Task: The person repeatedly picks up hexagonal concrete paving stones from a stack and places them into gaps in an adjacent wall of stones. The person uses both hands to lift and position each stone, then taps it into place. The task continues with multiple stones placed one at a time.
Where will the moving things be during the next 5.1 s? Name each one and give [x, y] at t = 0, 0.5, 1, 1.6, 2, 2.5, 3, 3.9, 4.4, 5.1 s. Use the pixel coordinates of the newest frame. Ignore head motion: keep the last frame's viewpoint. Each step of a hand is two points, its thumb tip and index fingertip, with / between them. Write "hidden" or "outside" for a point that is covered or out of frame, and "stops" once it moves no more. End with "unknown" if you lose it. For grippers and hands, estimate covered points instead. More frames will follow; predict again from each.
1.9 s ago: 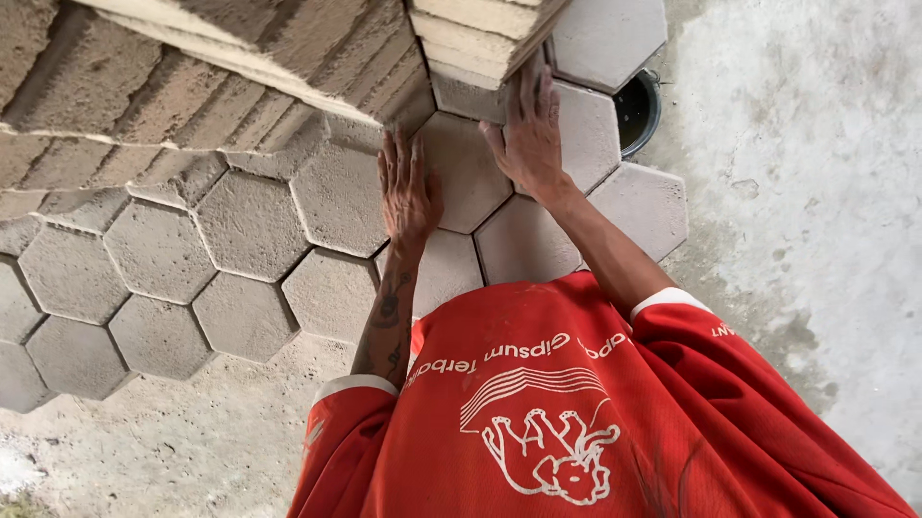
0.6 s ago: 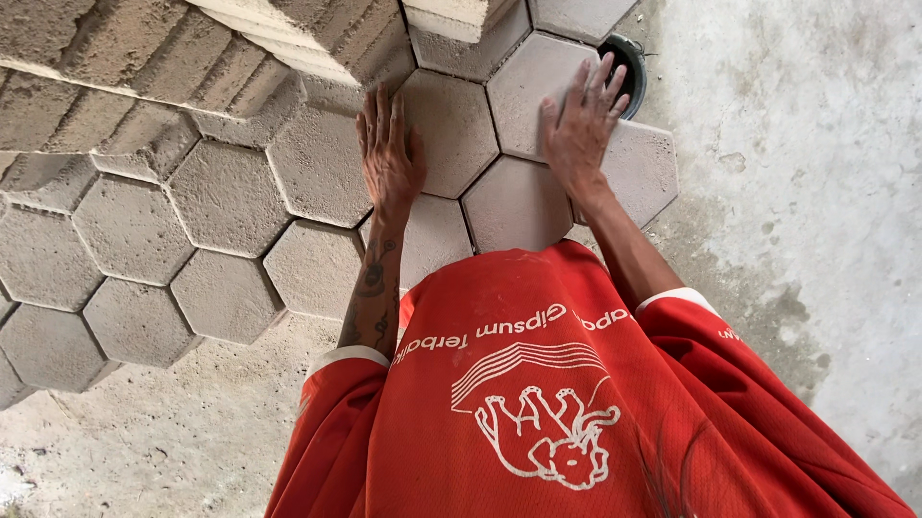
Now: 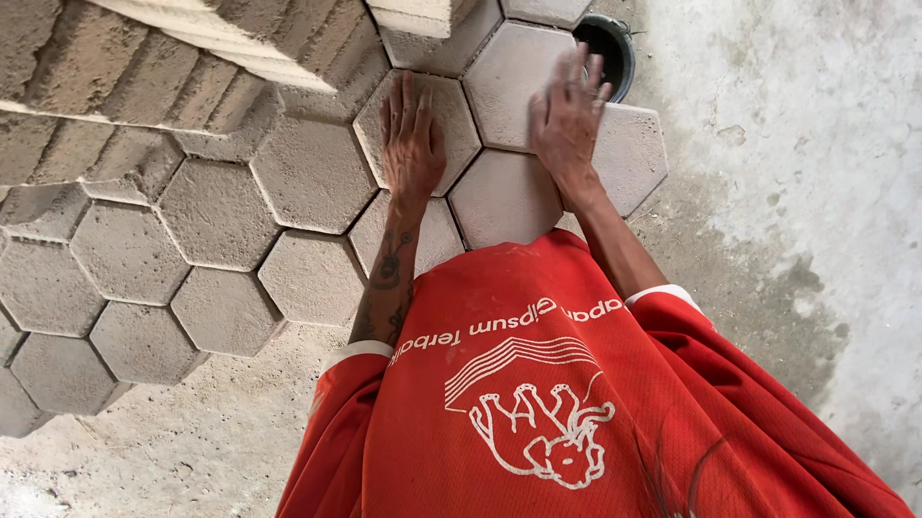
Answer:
left hand: [434, 118]/[428, 86] [437, 117]/[430, 83] [434, 115]/[426, 83] [396, 159]/[385, 127] [470, 156]/[472, 130] [387, 137]/[380, 107] [366, 146]/[331, 116] [341, 166]/[331, 138] [343, 212]/[323, 190] [342, 217]/[316, 195]
right hand: [541, 91]/[567, 49] [507, 145]/[527, 102] [471, 157]/[474, 103] [448, 167]/[437, 126] [544, 152]/[568, 108] [466, 135]/[474, 82] [375, 95]/[411, 47] [397, 130]/[414, 81] [416, 170]/[428, 115] [398, 192]/[410, 152]

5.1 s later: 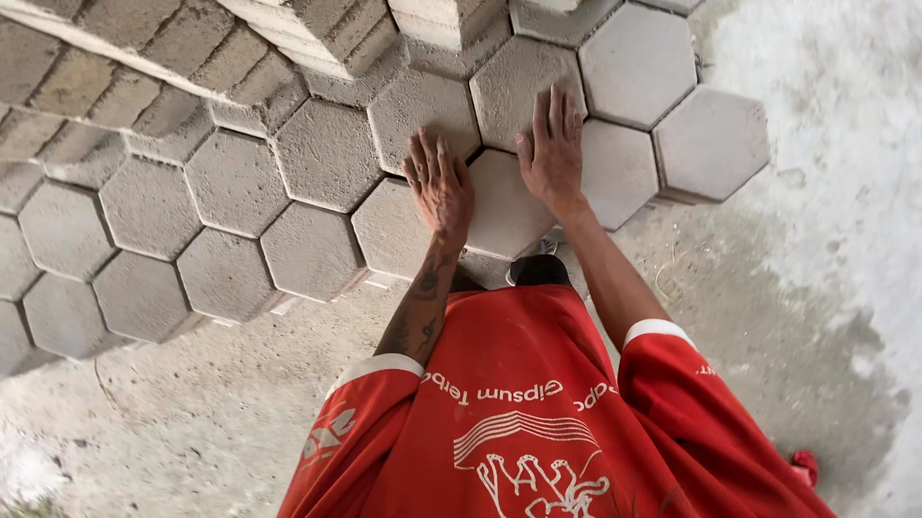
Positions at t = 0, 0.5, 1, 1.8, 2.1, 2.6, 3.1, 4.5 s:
left hand: [457, 159]/[437, 134] [458, 158]/[438, 132] [471, 147]/[450, 117] [414, 114]/[401, 78] [409, 109]/[397, 78] [406, 105]/[397, 72] [406, 108]/[397, 73] [403, 109]/[397, 80]
right hand: [520, 135]/[541, 95] [520, 138]/[537, 96] [517, 131]/[532, 95] [472, 80]/[486, 35] [487, 26]/[527, 5] [494, 37]/outside [472, 64]/[488, 29] [463, 65]/[481, 28]

